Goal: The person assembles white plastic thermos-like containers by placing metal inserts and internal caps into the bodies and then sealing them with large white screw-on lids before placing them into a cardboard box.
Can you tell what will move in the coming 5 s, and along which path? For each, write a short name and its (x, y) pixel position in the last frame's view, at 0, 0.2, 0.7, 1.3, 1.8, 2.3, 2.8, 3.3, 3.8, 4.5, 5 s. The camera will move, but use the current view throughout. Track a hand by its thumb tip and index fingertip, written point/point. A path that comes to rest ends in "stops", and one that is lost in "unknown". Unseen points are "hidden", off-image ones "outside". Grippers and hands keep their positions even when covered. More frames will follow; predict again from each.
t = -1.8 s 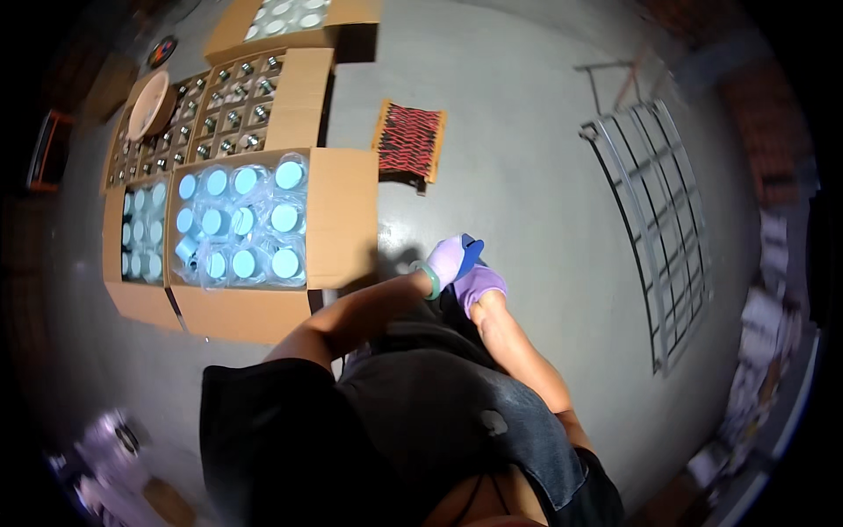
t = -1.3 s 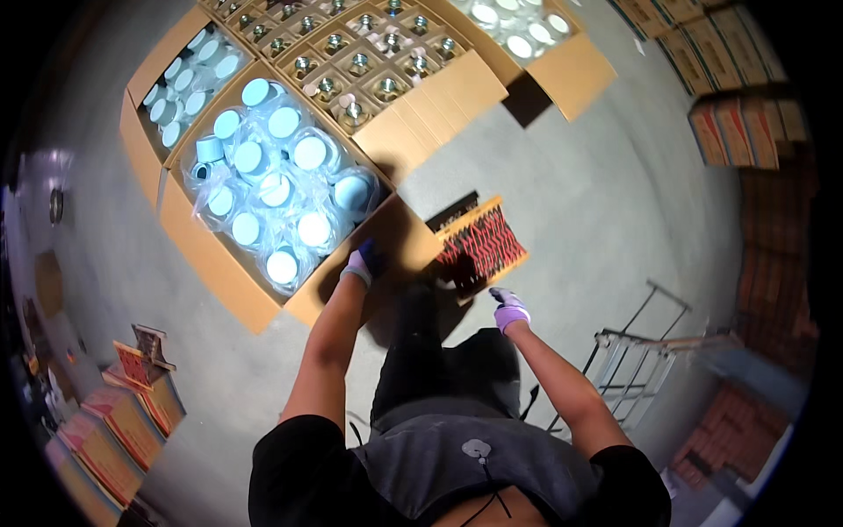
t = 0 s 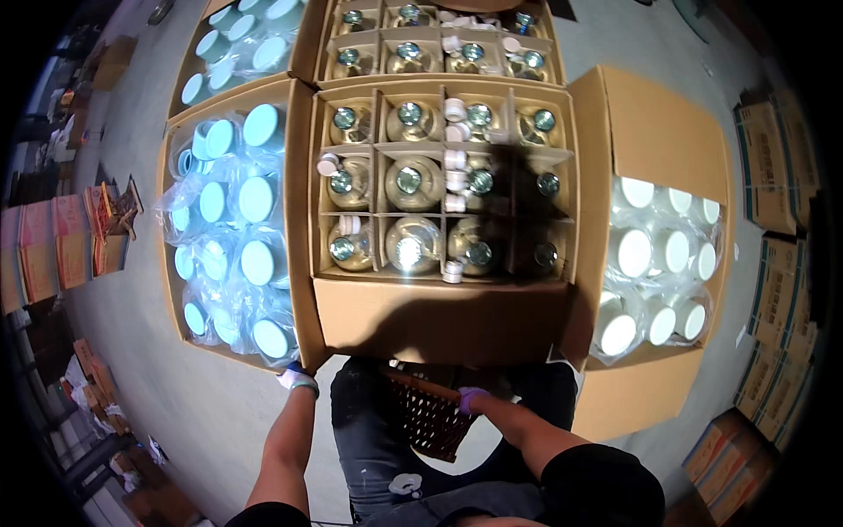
folding stool with red woven seat: (427, 412) (424, 410) (447, 398) hidden hidden hidden hidden hidden hidden hidden hidden
left hand: (286, 353)/(281, 351) (289, 351)/(280, 352) (300, 358)/(282, 353) (286, 334)/(273, 330) (248, 504)/(214, 484) (358, 487)/(342, 490) (376, 431)/(364, 426) (258, 457)/(213, 462) (472, 162)/(466, 137) (411, 113)/(416, 96) (415, 112)/(420, 92)
right hand: (460, 409)/(459, 403) (456, 402)/(455, 395) (463, 408)/(459, 405) (418, 501)/(388, 456) outside outside (610, 476)/(643, 462) (576, 365)/(605, 335) (464, 120)/(465, 105) (484, 112)/(481, 85) (489, 109)/(485, 98)

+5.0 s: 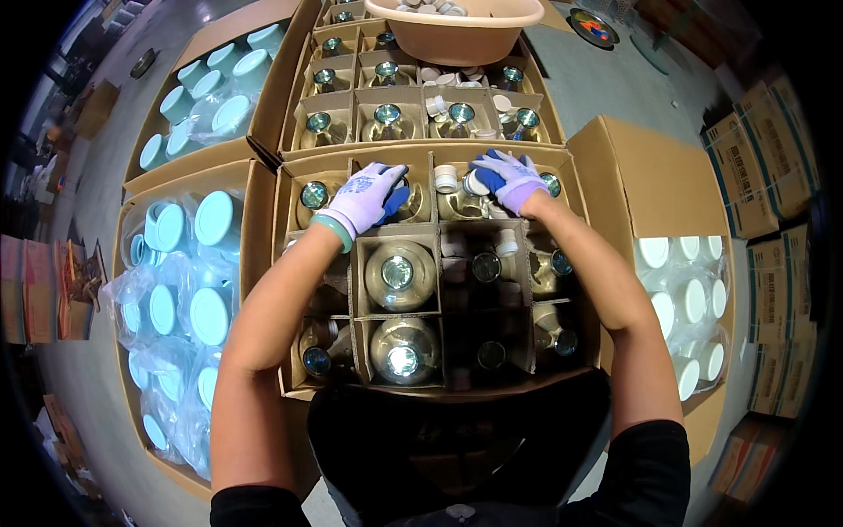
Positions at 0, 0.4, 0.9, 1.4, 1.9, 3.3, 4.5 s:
small white cap: hidden hidden hidden hidden (552, 213) (565, 262) (565, 262)
left hand: (397, 193)/(402, 168) (402, 180)/(392, 170) (480, 183)/(474, 141) (471, 199)/(468, 164) (444, 253)/(453, 243) (325, 180)/(316, 160) (314, 264)/(302, 229)
right hand: (482, 183)/(475, 171) (446, 186)/(448, 166) (539, 185)/(540, 155) (494, 190)/(505, 163) (541, 223)/(541, 189) (489, 283)/(466, 235) (484, 295)/(467, 276)

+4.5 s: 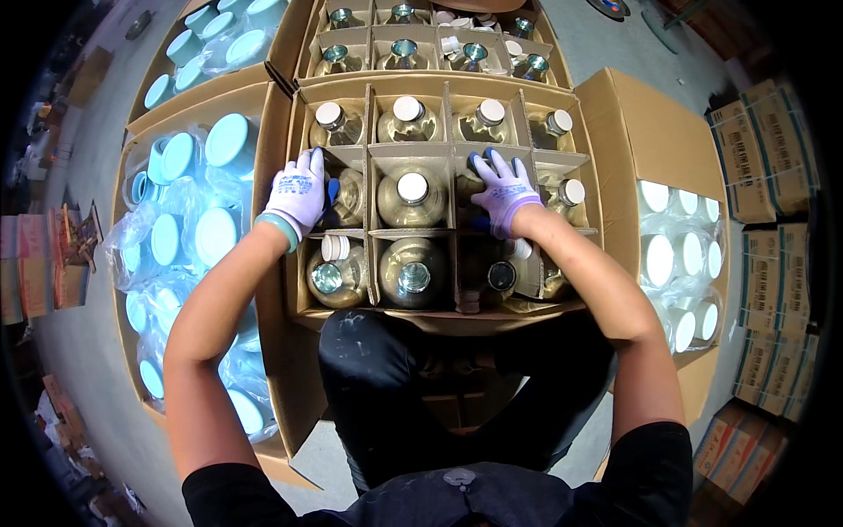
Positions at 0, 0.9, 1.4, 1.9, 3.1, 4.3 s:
white thermos body: hidden hidden hidden hidden (636, 337) (741, 316)
clear plastic bag: hidden hidden hidden hidden (641, 355) (723, 346)
small white cap: hidden hidden hidden (559, 244) (579, 273) (579, 273)
left hand: (327, 183)/(317, 150) (343, 240)/(308, 234) (335, 264)/(319, 249) (462, 270)/(463, 250) (397, 289)/(407, 247) (673, 355)/(724, 270)
right hand: (495, 220)/(478, 202) (503, 289)/(484, 258) (515, 217)/(519, 185) (563, 238)/(571, 227) (665, 317)/(667, 302) (766, 354)/(769, 325)

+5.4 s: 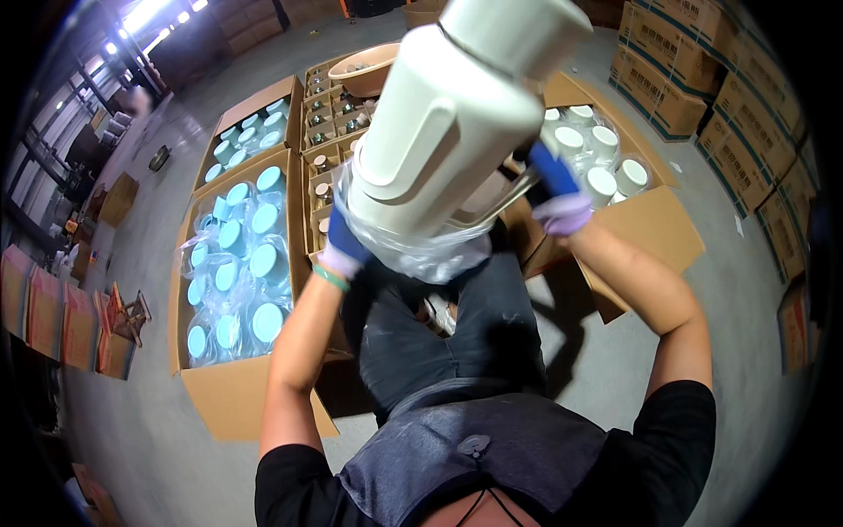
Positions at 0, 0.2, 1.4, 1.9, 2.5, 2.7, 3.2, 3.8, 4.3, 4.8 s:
white thermos body: (448, 132) (420, 215) (393, 193) (398, 194) (394, 180) (394, 185) (396, 183) (394, 172) (396, 175) (393, 151)
clear plastic bag: (419, 253) (311, 190) hidden hidden hidden hidden hidden hidden hidden hidden
large white screw-on lid with black center: hidden hidden (383, 148) (386, 155) (389, 144) (384, 146) (385, 146) (387, 136) (390, 138) (387, 122)
left hand: (397, 206)/(385, 164) (341, 165)/(348, 144) (341, 156)/(356, 147) (341, 151)/(370, 155) (332, 138)/(340, 130) (361, 146)/(352, 137) (364, 138)/(353, 131) (339, 128)/(367, 130) (290, 127)/(306, 114) (335, 126)/(336, 120)
right hand: (520, 167)/(512, 143) (463, 268)/(454, 224) (416, 135)/(398, 122) (406, 155)/(394, 149) (425, 119)/(412, 120) (410, 140)/(395, 125) (417, 130)/(399, 132) (413, 137)/(397, 120) (462, 93)/(440, 91) (423, 113)/(408, 108)

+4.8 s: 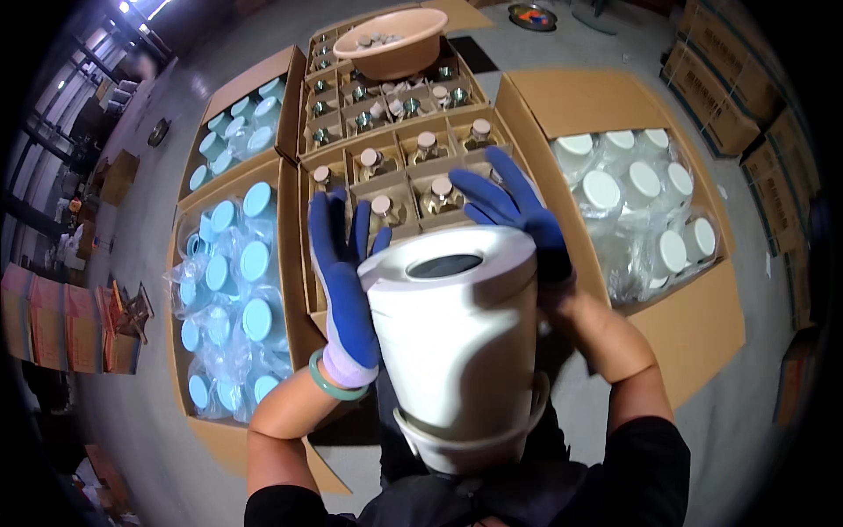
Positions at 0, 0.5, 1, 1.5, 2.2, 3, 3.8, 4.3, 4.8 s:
white thermos body: (458, 362) (473, 370) (474, 374) (469, 388) (498, 386) (466, 370) (481, 369) (469, 369) (470, 366)
large white screw-on lid with black center: (448, 266) (465, 267) (460, 264) (456, 271) (502, 277) (441, 251) (482, 259) (468, 262) (464, 263)
left hand: (341, 268)/(345, 196) (280, 357)/(199, 220) (303, 325)/(239, 170) (318, 217)/(347, 163) (304, 334)/(356, 214) (411, 288)/(410, 217) (376, 270)/(365, 211) (346, 284)/(326, 196) (436, 340)/(392, 200)
right hand: (509, 214)/(475, 174) (543, 165)/(513, 150) (512, 191)/(496, 162) (545, 173)/(520, 122) (538, 208)/(499, 171) (496, 230)/(469, 194) (509, 230)/(464, 204) (521, 228)/(488, 170) (534, 215)/(464, 162)

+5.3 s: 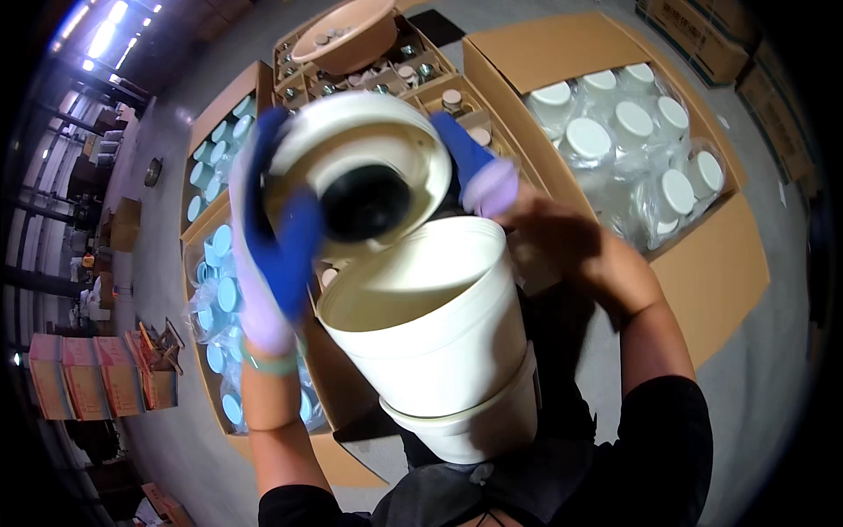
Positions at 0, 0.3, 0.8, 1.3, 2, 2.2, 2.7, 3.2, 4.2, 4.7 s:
large white screw-on lid with black center: (358, 174) (354, 228) (353, 238) (376, 239) (395, 239) (364, 210) (196, 214) (280, 139) (423, 234) (377, 140)
silvery glass thermos liner: hidden (487, 209) (455, 131) (395, 156) (424, 276) stops
left hand: (304, 179)/(287, 128) (314, 235)/(316, 228) (398, 165)/(446, 170) (312, 193)/(381, 163) (385, 248)/(395, 223) (359, 222)/(349, 192) (188, 260)/(180, 200) (276, 205)/(193, 122) (287, 253)/(374, 194) (259, 209)/(265, 168)
right hand: (434, 131)/(396, 138) (486, 215)/(474, 182) (453, 130)/(403, 40) (402, 83)/(361, 13) (471, 278)/(450, 256) (391, 253)/(348, 215) (197, 189)/(160, 113) (259, 99)/(233, 104) (493, 242)/(431, 207) (450, 161)/(402, 113)

